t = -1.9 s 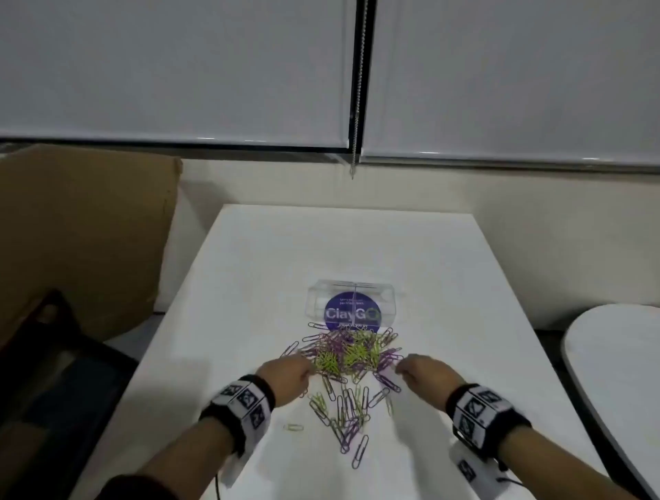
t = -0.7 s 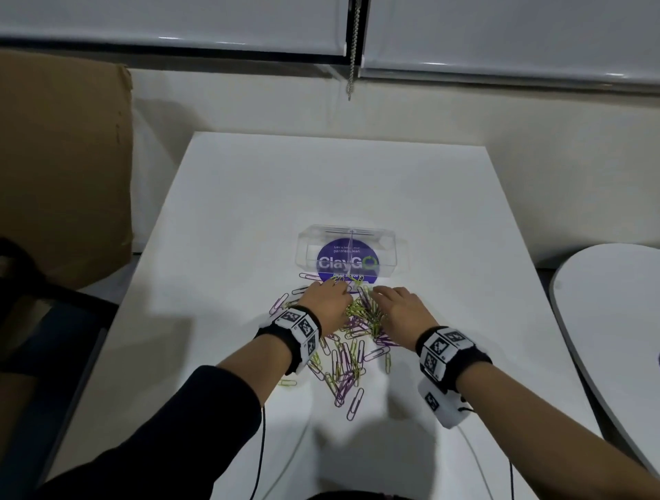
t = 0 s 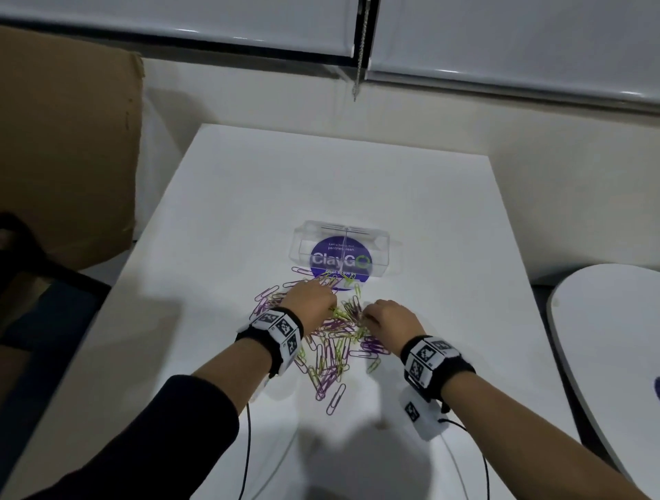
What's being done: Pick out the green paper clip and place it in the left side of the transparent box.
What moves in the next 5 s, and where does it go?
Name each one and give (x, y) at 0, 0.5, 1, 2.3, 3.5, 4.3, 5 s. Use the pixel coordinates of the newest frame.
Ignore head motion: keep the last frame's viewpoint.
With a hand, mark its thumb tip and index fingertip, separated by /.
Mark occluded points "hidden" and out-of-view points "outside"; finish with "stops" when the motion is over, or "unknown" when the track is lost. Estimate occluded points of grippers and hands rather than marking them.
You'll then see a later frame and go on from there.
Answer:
bunch of green paper clips: hidden hidden hidden hidden (304, 314) (289, 301) (282, 305)
bunch of green paper clips: (356, 315) (359, 311) (366, 301) hidden (319, 314) (315, 315) (311, 315)
left hand: (334, 305)/(333, 301) (332, 295)/(343, 292) (331, 286)/(321, 301) (310, 311)/(305, 313) (305, 315)/(303, 304) (296, 300)/(299, 300) (294, 306)/(286, 311)
right hand: (362, 316)/(366, 315) (364, 303)/(357, 306) (371, 303)/(359, 309) (357, 332)/(359, 333) (313, 320)/(323, 310) (340, 297)/(343, 305) (304, 324)/(321, 305)

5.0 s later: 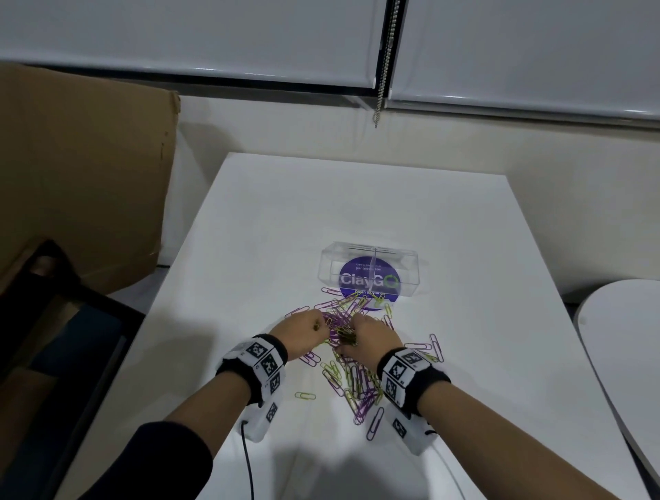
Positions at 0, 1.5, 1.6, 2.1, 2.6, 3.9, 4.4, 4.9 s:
bunch of green paper clips: (348, 336) (388, 327) (380, 332) hidden hidden hidden hidden hidden
left hand: (328, 327)/(321, 333) (333, 328)/(324, 331) (331, 328)/(327, 334) (359, 349)/(352, 347) (346, 352)/(339, 344) (336, 325)/(334, 336) (334, 294)/(314, 306) (364, 244)/(357, 253)
right hand: (337, 345)/(352, 326) (377, 331)/(394, 333) (381, 335)/(388, 333) (367, 351)/(373, 343) (367, 355)/(378, 351) (383, 336)/(390, 346) (351, 246)/(348, 246) (390, 306)/(384, 307)

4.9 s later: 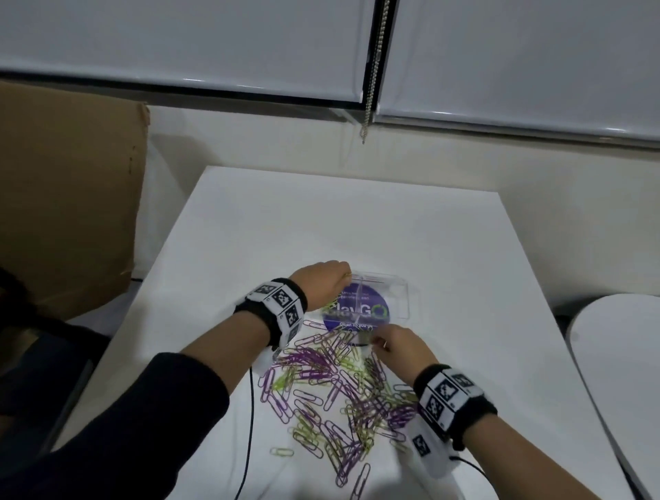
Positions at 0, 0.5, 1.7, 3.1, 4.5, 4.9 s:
left hand: (348, 275)/(341, 283) (351, 337)/(355, 328) (327, 340)/(330, 339) (319, 340)/(327, 330) (344, 374)/(352, 349) (349, 365)/(346, 358)
right hand: (377, 343)/(371, 342) (384, 391)/(365, 358) (388, 348)/(378, 347) (375, 352)/(383, 361) (364, 339)/(375, 363) (372, 363)/(388, 373)

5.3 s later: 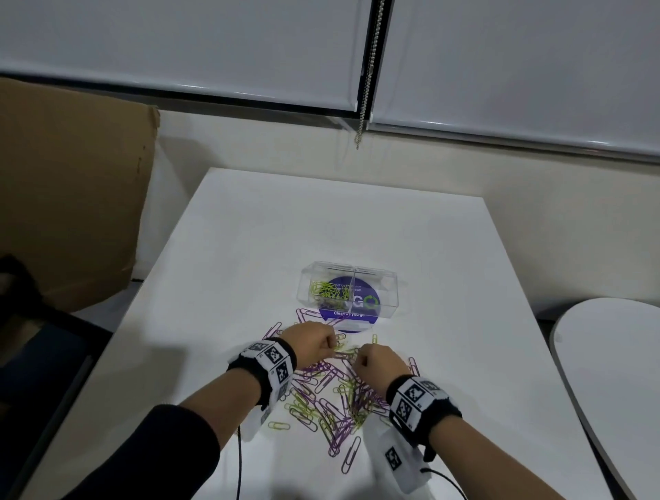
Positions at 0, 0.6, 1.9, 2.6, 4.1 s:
left hand: (335, 349)/(333, 345) (320, 338)/(330, 338) (315, 323)/(324, 324) (327, 348)/(322, 345) (288, 364)/(301, 368)
right hand: (356, 361)/(360, 367) (375, 341)/(373, 345) (353, 352)/(352, 353) (376, 346)/(373, 352) (366, 381)/(368, 387)

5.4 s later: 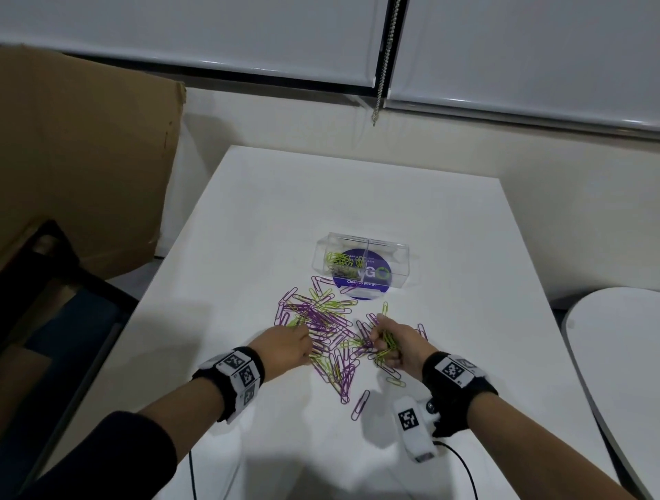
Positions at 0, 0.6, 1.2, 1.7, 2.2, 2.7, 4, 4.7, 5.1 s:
bunch of green paper clips: (389, 341) (377, 286) (333, 256) (340, 255) hidden hidden hidden hidden hidden
left hand: (296, 382)/(293, 366) (306, 326)/(298, 335) (314, 225)/(315, 227) (338, 225)/(343, 229) (360, 270)/(353, 276) (353, 300)/(348, 291) (326, 292)/(319, 295) (324, 304)/(318, 302) (317, 298)/(318, 297)
right hand: (375, 320)/(375, 338) (364, 295)/(365, 298) (342, 251)/(344, 254) (345, 248)/(347, 254) (389, 294)/(391, 298) (380, 305)/(373, 295) (390, 308)/(385, 317) (389, 312)/(393, 313) (347, 309)/(352, 308)

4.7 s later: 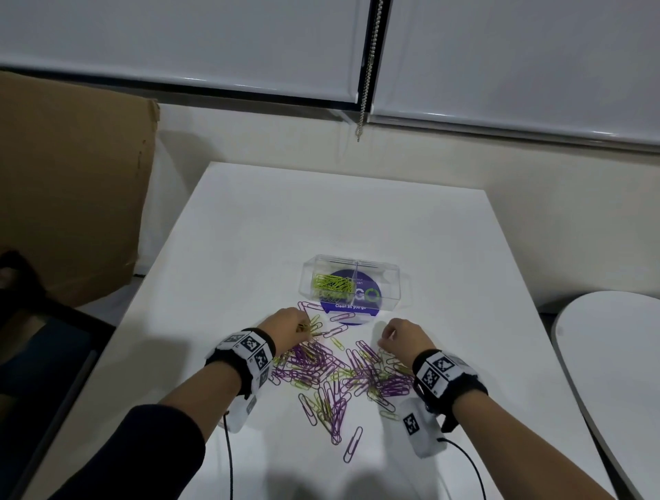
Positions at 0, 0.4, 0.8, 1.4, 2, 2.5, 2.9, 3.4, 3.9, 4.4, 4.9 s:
left hand: (312, 333)/(305, 330) (304, 327)/(306, 325) (303, 301)/(285, 323) (289, 306)/(295, 304) (295, 315)/(296, 312) (279, 310)/(287, 310) (279, 307)/(288, 315) (285, 322)/(284, 319) (275, 318)/(272, 313) (285, 321)/(281, 319) (270, 313)/(273, 320)
right hand: (380, 339)/(385, 339) (336, 337)/(341, 335) (349, 328)/(339, 324) (356, 342)/(339, 330) (317, 316)/(312, 310) (334, 326)/(337, 330) (328, 321)/(324, 328) (315, 318)/(317, 318) (304, 322)/(311, 319) (327, 326)/(329, 327) (340, 332)/(338, 339)

